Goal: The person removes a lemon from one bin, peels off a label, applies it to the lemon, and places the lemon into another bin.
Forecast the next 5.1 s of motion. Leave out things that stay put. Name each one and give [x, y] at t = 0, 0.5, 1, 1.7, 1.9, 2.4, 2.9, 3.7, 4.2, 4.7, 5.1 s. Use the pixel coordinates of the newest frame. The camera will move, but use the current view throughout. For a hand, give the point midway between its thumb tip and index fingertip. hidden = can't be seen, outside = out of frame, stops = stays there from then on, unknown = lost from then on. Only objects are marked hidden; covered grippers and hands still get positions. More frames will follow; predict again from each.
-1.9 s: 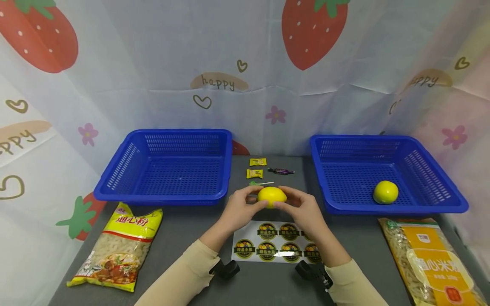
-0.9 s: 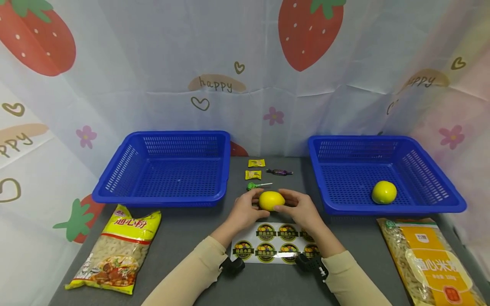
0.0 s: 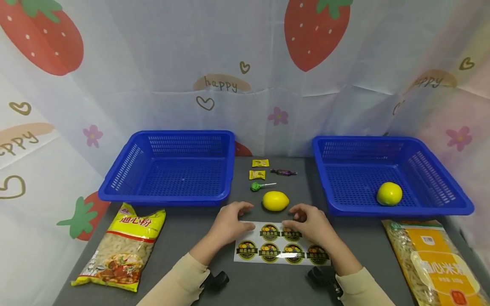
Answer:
yellow lemon: [276, 201] [276, 201] [276, 201] [276, 201] [276, 201] [276, 201] [275, 201] [272, 204] [270, 211] stops
white sheet of round stickers: [281, 243] [282, 240] [285, 231] [285, 235] [284, 238] stops
round black and gold sticker: [247, 250] [247, 243] [247, 235] [248, 234] [247, 233] [249, 226] [248, 220] [251, 212] [254, 210] stops
left hand: [252, 211] [250, 216] [248, 222] [244, 227] [244, 226] [244, 218] [248, 213] [253, 206] stops
right hand: [280, 213] [280, 221] [282, 212] [281, 216] [280, 218] [280, 216] [269, 195] [266, 190] [264, 197] stops

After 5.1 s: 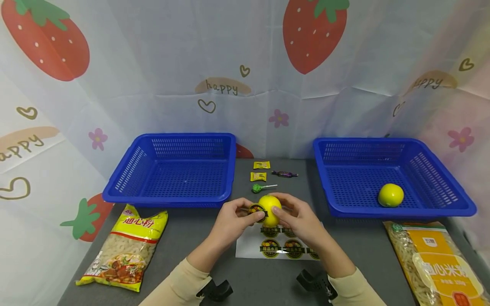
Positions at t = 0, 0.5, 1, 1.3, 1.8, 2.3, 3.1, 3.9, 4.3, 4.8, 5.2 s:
round black and gold sticker: [256, 212] [258, 211] [260, 210] [264, 211] [265, 211] [268, 210] [271, 210] [274, 208] [274, 204] stops
left hand: [257, 208] [258, 206] [257, 205] [259, 206] [259, 207] [260, 205] [260, 206] [256, 202] [263, 198] stops
right hand: [266, 197] [265, 197] [265, 197] [265, 198] [267, 197] [268, 198] [270, 198] [271, 196] [274, 191] [275, 189] [302, 178]

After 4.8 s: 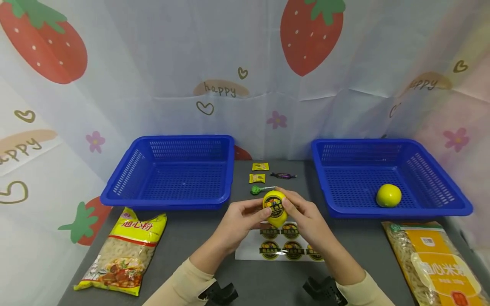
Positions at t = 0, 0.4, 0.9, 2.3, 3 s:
yellow lemon: [275, 209] [271, 209] [270, 210] [326, 193] [357, 200]
round black and gold sticker: [274, 207] [272, 205] [273, 208] [332, 188] hidden
left hand: [267, 200] [264, 200] [266, 202] [318, 188] unknown
right hand: [274, 191] [301, 179] [350, 167] [429, 188] unknown

